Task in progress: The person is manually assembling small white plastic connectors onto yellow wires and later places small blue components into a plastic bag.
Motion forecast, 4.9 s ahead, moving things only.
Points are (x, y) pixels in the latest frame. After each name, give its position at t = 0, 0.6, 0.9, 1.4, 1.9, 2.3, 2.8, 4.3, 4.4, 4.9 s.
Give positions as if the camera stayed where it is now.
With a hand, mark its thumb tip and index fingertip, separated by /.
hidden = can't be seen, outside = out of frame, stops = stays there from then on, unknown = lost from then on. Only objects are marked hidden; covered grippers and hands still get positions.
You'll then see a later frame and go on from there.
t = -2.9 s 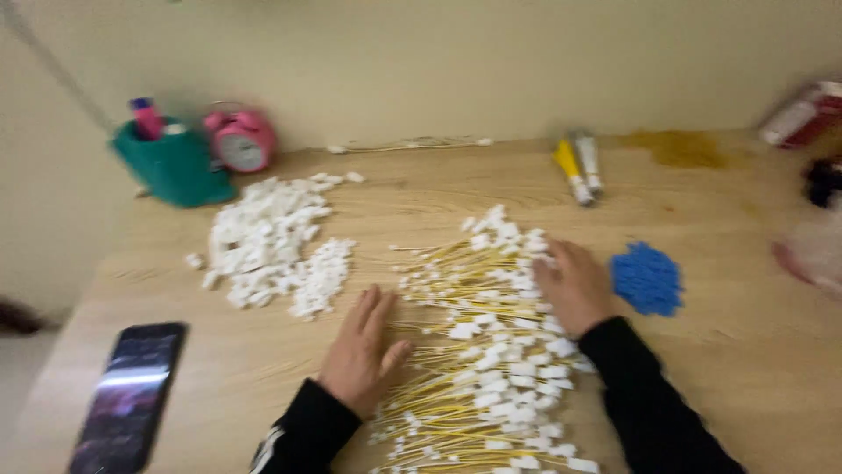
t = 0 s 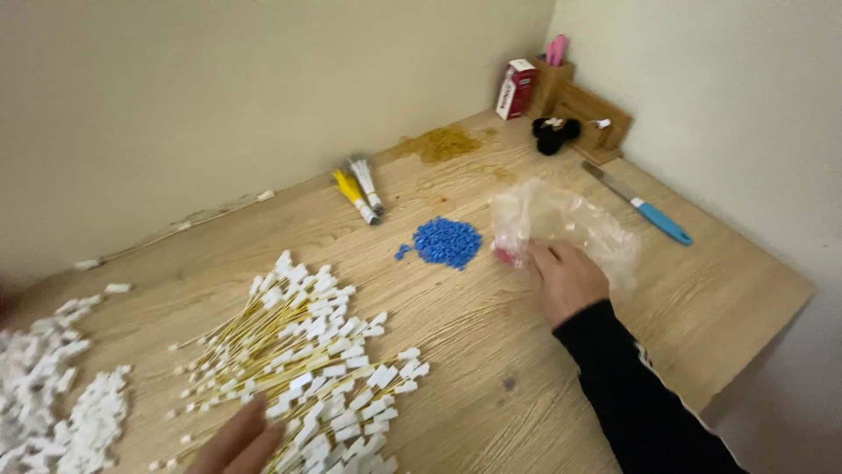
clear plastic bag: (566, 234) (420, 238) (452, 202) (485, 275) (474, 295) (455, 273) (456, 267) (468, 259) stops
right hand: (533, 260)/(529, 248) (397, 286)/(382, 264) (420, 234)/(422, 233) (462, 312)/(457, 309) (506, 278)/(548, 242) (477, 272)/(470, 257) (471, 257)/(506, 182) (431, 301)/(432, 295) (432, 301)/(432, 293) (422, 298)/(414, 279)

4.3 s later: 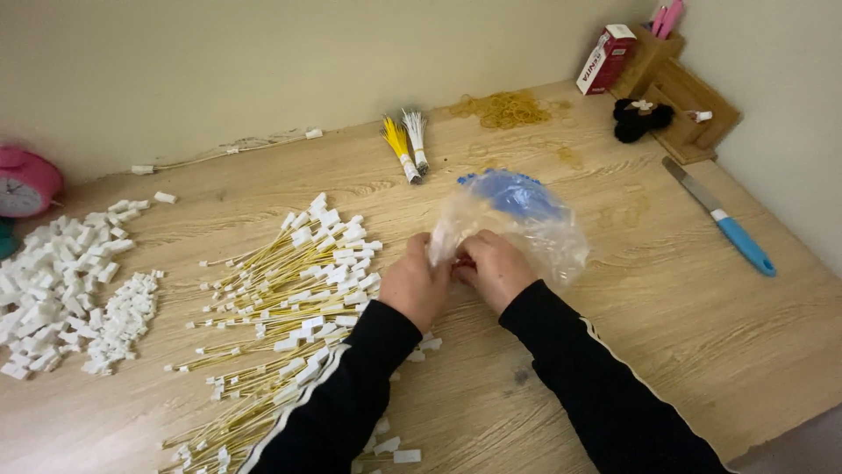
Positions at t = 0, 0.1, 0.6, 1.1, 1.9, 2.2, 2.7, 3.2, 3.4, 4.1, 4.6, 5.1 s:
clear plastic bag: (508, 234) (505, 230) (506, 236) (520, 232) (537, 219) (557, 196) (550, 203) stops
small heap of red pieces: hidden hidden hidden hidden (505, 236) (492, 244) (470, 259) (449, 273) stops
pile of yellow wires with white connectors: (292, 323) (292, 323) (292, 323) (292, 323) (292, 323) (292, 323) (292, 323) (292, 323) (292, 323) (250, 311) (282, 230) (278, 232)
left hand: (444, 260)/(427, 243) (434, 253)/(422, 238) (435, 253)/(425, 241) (451, 246)/(441, 243) (464, 226)/(459, 219) (500, 188)/(486, 180) (390, 247)/(386, 214) (262, 350)/(269, 325) (267, 429)/(264, 388) (320, 405)/(327, 348) (329, 303)/(329, 266) (323, 291)/(318, 283)
right hand: (459, 271)/(462, 264) (460, 271)/(462, 262) (451, 265)/(447, 245) (463, 261)/(459, 249) (505, 221)/(507, 213) (489, 249)/(493, 237) (453, 264)/(452, 262) (455, 251)/(459, 242) (449, 264)/(455, 267) (439, 276)/(441, 273) (437, 282)/(437, 272) (380, 308)/(376, 304)

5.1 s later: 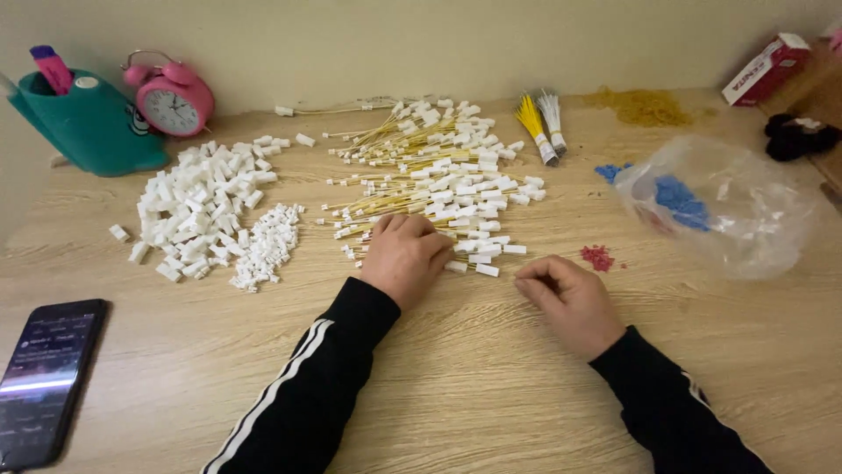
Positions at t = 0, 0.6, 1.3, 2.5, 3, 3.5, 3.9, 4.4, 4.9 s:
yellow wire with white connectors: hidden (465, 269) (480, 270) (481, 271) (473, 294) (462, 313) (458, 316) (459, 308) (460, 306)
left hand: (451, 256)/(445, 247) (457, 272)/(459, 267) (425, 270)/(437, 279) (414, 281)/(420, 271) (436, 296)/(440, 285) (458, 311)/(460, 312) (459, 317)/(459, 320) (453, 307)/(455, 309) (454, 310)/(454, 310)
right hand: (524, 280)/(519, 275) (492, 268)/(490, 257) (534, 258)/(529, 249) (537, 270)/(533, 260) (491, 297)/(493, 284) (458, 315)/(458, 305) (451, 316)/(445, 307) (454, 308)/(451, 303) (454, 309)/(446, 303)

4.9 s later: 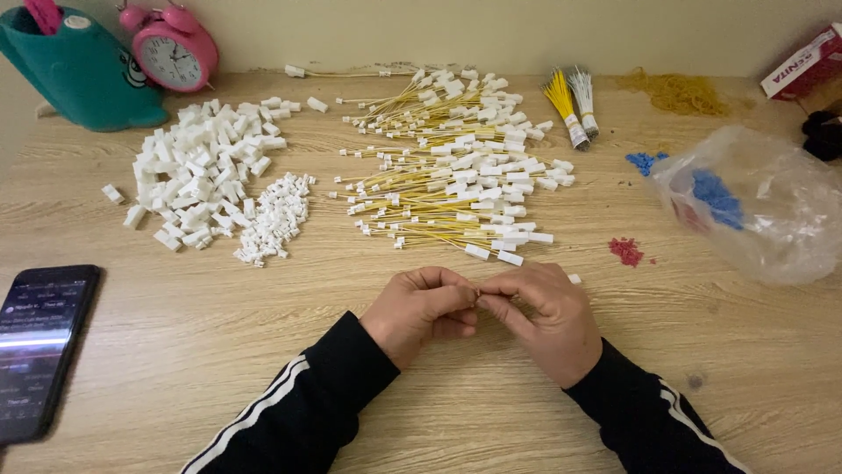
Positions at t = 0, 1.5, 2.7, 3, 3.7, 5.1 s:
yellow wire with white connectors: (483, 292) (481, 298) (483, 301) (483, 311) (494, 332) (494, 332)
yellow wire with white connectors: hidden hidden hidden hidden (439, 244) (496, 285)
left hand: (478, 297)/(476, 296) (470, 292)/(468, 279) (475, 301)/(468, 273) (475, 314)/(469, 277) (435, 284)/(438, 275) (434, 279)/(436, 268)
right hand: (480, 296)/(474, 289) (485, 303)/(479, 300) (487, 304)/(479, 297) (488, 311)/(480, 309) (477, 254)/(480, 245) (554, 305)/(557, 294)

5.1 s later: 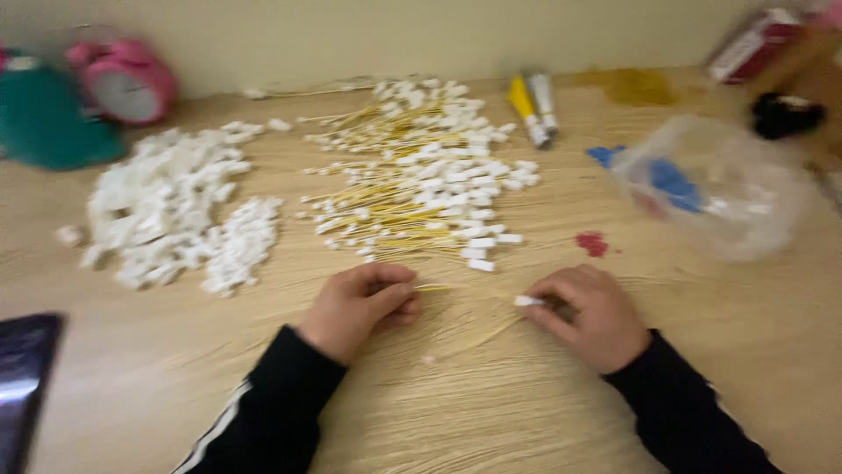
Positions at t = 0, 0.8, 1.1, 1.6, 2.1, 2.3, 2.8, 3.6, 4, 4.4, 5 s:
yellow wire with white connectors: (470, 291) (478, 295) (478, 296) (479, 294) (415, 283) (401, 281) (406, 279) (412, 280) (415, 286) (430, 291) (436, 305)
right hand: (527, 305)/(529, 294) (630, 247)/(631, 247) (615, 251)/(616, 251) (570, 258)/(572, 259) (416, 287)/(414, 280) (419, 293)/(397, 270) (414, 297)/(410, 280) (419, 292)/(409, 286) (423, 294)/(414, 288) (427, 298)/(420, 291) (432, 312)/(426, 306)

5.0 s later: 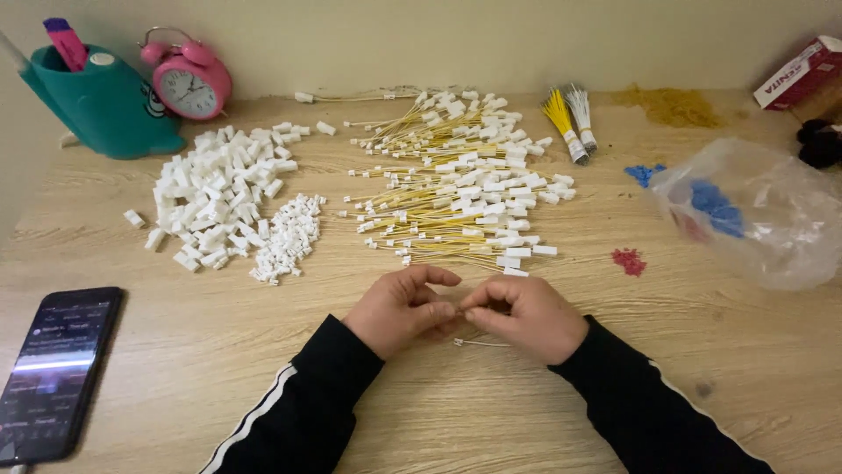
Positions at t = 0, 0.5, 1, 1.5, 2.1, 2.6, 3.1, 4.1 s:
yellow wire with white connectors: (474, 309) (516, 327) stops
yellow wire with white connectors: hidden (467, 252) (475, 252) (507, 269) (512, 287) (505, 292) stops
left hand: (450, 309)/(454, 282) (419, 275)/(429, 262) (417, 265)/(412, 244) (436, 277)/(445, 265) (442, 287)/(448, 278) (441, 286)/(446, 295) stops
right hand: (469, 316)/(463, 310) (513, 261)/(518, 244) (537, 257)/(538, 241) (562, 281)/(569, 266) (565, 302)/(571, 289) (568, 309)/(567, 299) (666, 277)/(643, 266) (654, 287)/(639, 279)

